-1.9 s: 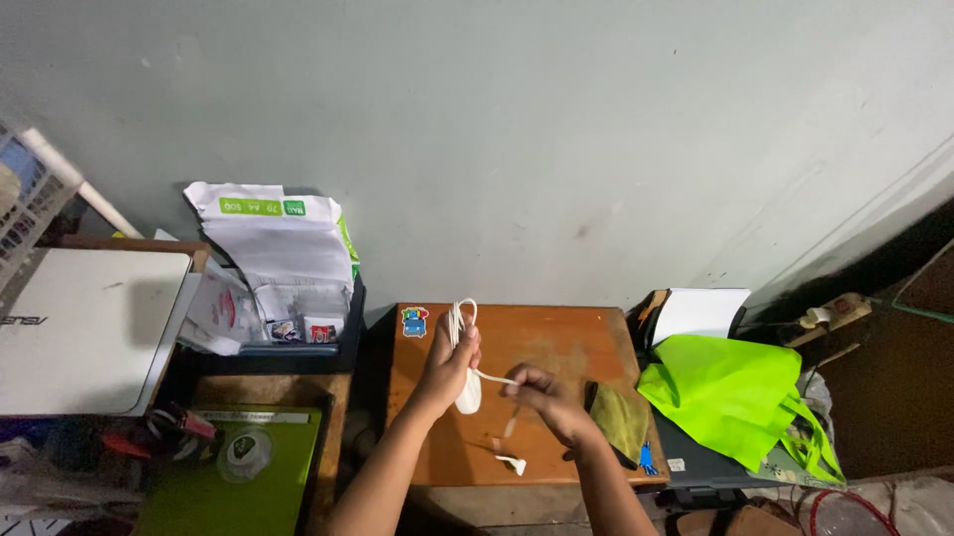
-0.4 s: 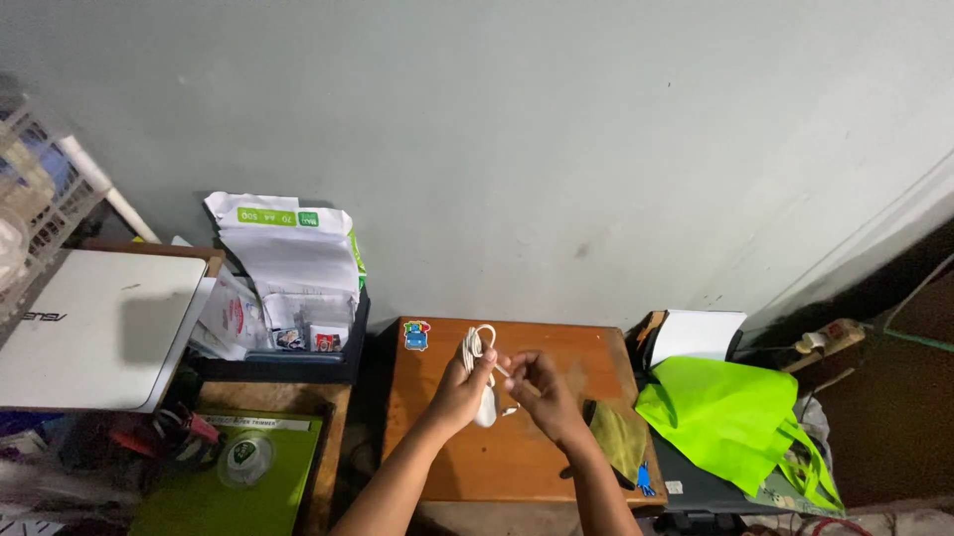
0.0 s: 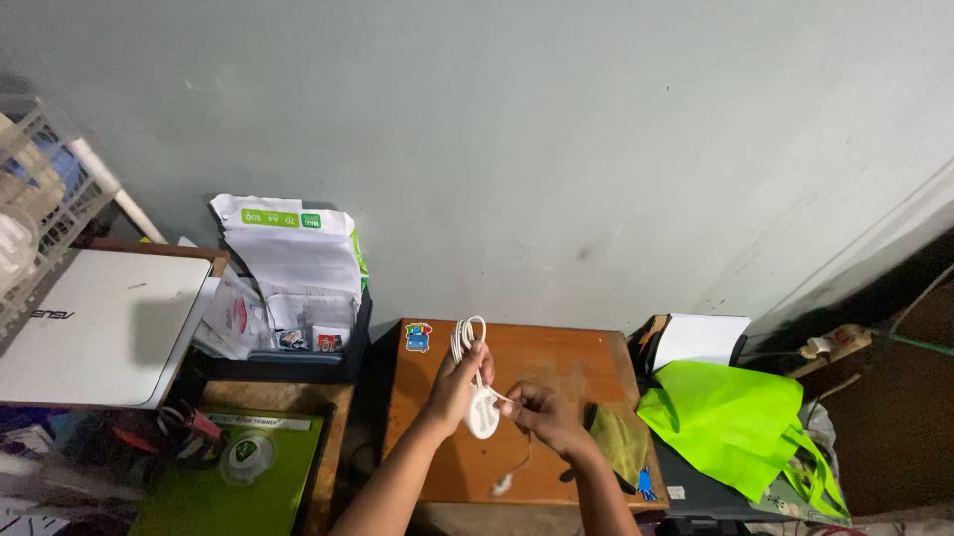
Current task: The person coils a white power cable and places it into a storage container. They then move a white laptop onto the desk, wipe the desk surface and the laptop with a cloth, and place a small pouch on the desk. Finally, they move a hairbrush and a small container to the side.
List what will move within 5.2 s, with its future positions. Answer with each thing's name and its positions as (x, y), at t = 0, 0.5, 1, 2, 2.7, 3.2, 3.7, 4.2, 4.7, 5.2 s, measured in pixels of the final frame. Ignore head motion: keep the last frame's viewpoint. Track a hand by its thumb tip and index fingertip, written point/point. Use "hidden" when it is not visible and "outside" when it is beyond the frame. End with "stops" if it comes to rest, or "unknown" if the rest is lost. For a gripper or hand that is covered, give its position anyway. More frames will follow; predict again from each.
white corded mouse with coiled cable: (479, 396) (472, 377) (492, 382) (501, 397) (481, 417) (465, 423) (488, 414) (506, 415) (461, 412) (372, 382)
left hand: (476, 346)/(486, 369) (490, 356)/(493, 340) (521, 375)/(517, 354) (500, 350)/(509, 337) (482, 371)/(503, 363) (461, 376)/(483, 379) (478, 370)/(498, 372) (490, 375)/(500, 366) (445, 373)/(459, 365) (359, 354)/(382, 349)
right hand: (502, 408)/(507, 415) (549, 356)/(539, 363) (522, 352)/(508, 347) (492, 404)/(493, 371) (478, 395)/(464, 411) (467, 419)/(467, 384) (491, 426)/(482, 408) (514, 385)/(489, 396) (471, 383)/(448, 393) (371, 367)/(368, 375)

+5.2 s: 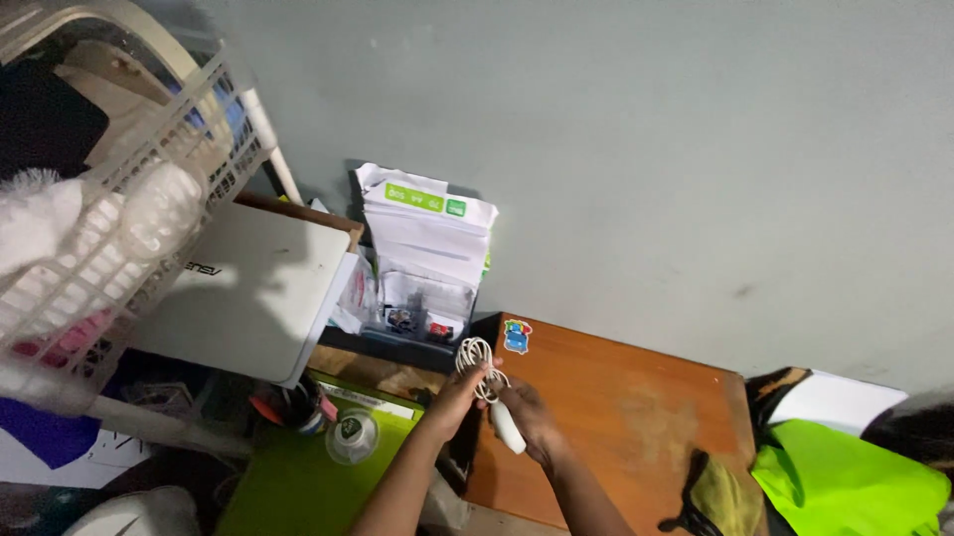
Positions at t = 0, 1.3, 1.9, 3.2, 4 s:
white corded mouse with coiled cable: (493, 399) (405, 310) (408, 311) (426, 325) (415, 327)
left hand: (483, 366)/(502, 364) (408, 324)/(412, 302) (421, 321)/(403, 306) (454, 352)/(451, 343) (445, 354)/(450, 343)
right hand: (498, 385)/(491, 392) (434, 336)/(433, 324) (433, 346)/(441, 332) (475, 366)/(470, 344) (489, 357)/(487, 346)

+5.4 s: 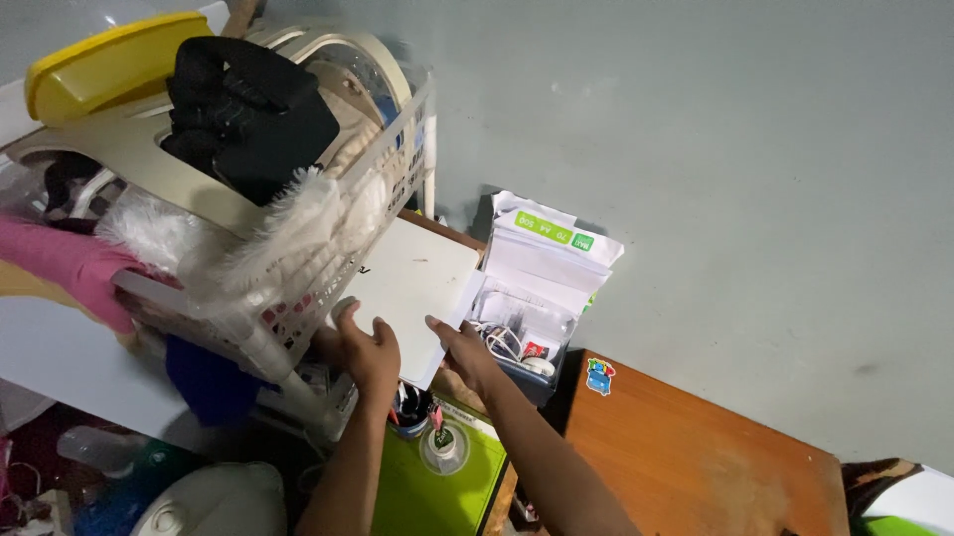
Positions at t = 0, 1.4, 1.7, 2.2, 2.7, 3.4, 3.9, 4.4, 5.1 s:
white ASUS laptop with paper and wooden board: (400, 293) (408, 301) (406, 303) (420, 303) (440, 315) (528, 348) (616, 390) (722, 456) (708, 501)
left hand: (377, 321)/(359, 305) (348, 309)/(329, 335) (332, 306)/(320, 324) (348, 313)/(346, 316) (388, 332)/(372, 344) (492, 378)/(470, 376) (590, 427)/(563, 420) (700, 491)/(660, 465) (679, 519)/(663, 525)
right hand: (429, 317)/(442, 326) (445, 311)/(463, 324) (444, 315)/(463, 323) (479, 326)/(482, 331) (524, 354)/(515, 362) (626, 403)/(612, 396) (714, 463)/(689, 451) outside/(789, 529) outside

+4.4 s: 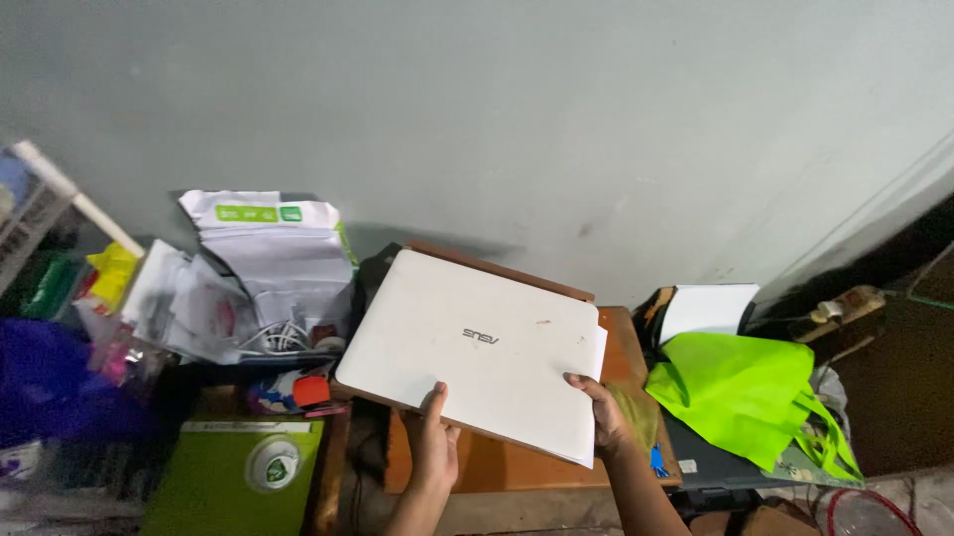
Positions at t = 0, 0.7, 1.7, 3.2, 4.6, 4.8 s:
white ASUS laptop with paper and wooden board: (475, 350) (511, 388) (488, 389) (506, 385) (503, 401) (502, 400)
left hand: (443, 391)/(427, 384) (481, 416)/(479, 426) (453, 418)/(455, 436) (440, 390)/(407, 389) (446, 414)/(417, 398) (442, 415)/(421, 399)
right hand: (578, 381)/(565, 379) (598, 414)/(594, 413) (556, 416)/(560, 418) (565, 383)/(580, 388) (561, 404)/(595, 401) (560, 403)/(591, 406)

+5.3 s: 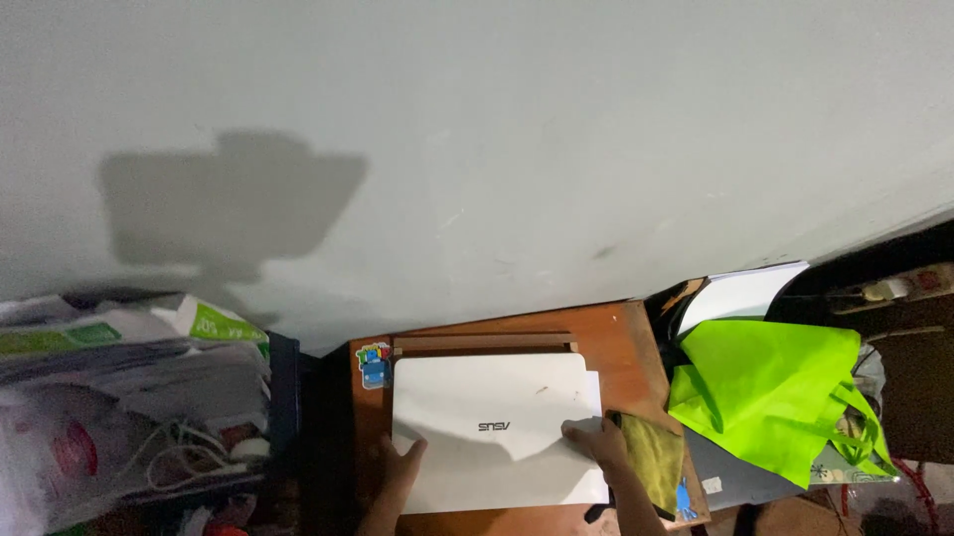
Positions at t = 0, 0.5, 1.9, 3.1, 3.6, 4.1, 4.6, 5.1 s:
white ASUS laptop with paper and wooden board: (493, 429) (488, 452) (471, 514) (488, 504) (487, 496) (481, 506) stops
olive-green cloth with black trim: (650, 460) (650, 460) (644, 450) (454, 385) (360, 396) (437, 364) (541, 337) (401, 359)
left hand: (422, 441)/(387, 436) (410, 456)/(371, 463) (385, 533)/(369, 530) (392, 513)/(362, 501) (395, 443)/(369, 430) (388, 444)/(379, 422) (391, 434)/(380, 419) (408, 432)/(394, 417)
right hand: (568, 431)/(586, 428) (568, 450)/(585, 448) (610, 460)/(656, 433) (460, 408)/(460, 379) (362, 419)/(355, 405) (430, 382)/(426, 348) (538, 348)/(535, 338) (382, 394)/(384, 355)

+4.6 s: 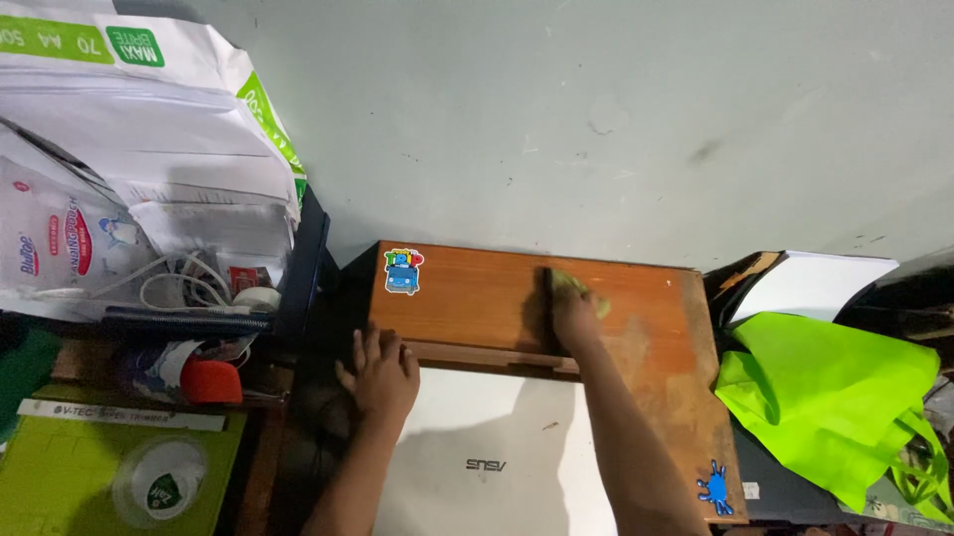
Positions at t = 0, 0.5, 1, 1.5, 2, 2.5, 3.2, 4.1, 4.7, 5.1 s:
white ASUS laptop with paper and wooden board: (484, 454) (486, 455) (469, 455) (468, 453) (451, 444) stops
olive-green cloth with black trim: (575, 299) (431, 280) (545, 286) (639, 318) (551, 308) (650, 302) (672, 325) (692, 474) (678, 474) (625, 355)
left hand: (407, 352)/(397, 337) (425, 354)/(413, 336) (426, 351)/(408, 333) (422, 352)/(403, 334) (483, 349)/(468, 336) (558, 357)/(534, 328) (558, 356)/(538, 326) (595, 444)/(588, 403) (556, 436)/(547, 390) (558, 406)/(543, 368)
right hand: (571, 311)/(567, 301) (404, 313)/(413, 274) (516, 290)/(537, 267) (621, 316)/(638, 303) (516, 316)/(546, 298) (638, 292)/(657, 277) (647, 300)/(687, 300) (667, 440)/(706, 440) (665, 460)/(678, 436) (612, 351)/(610, 330)

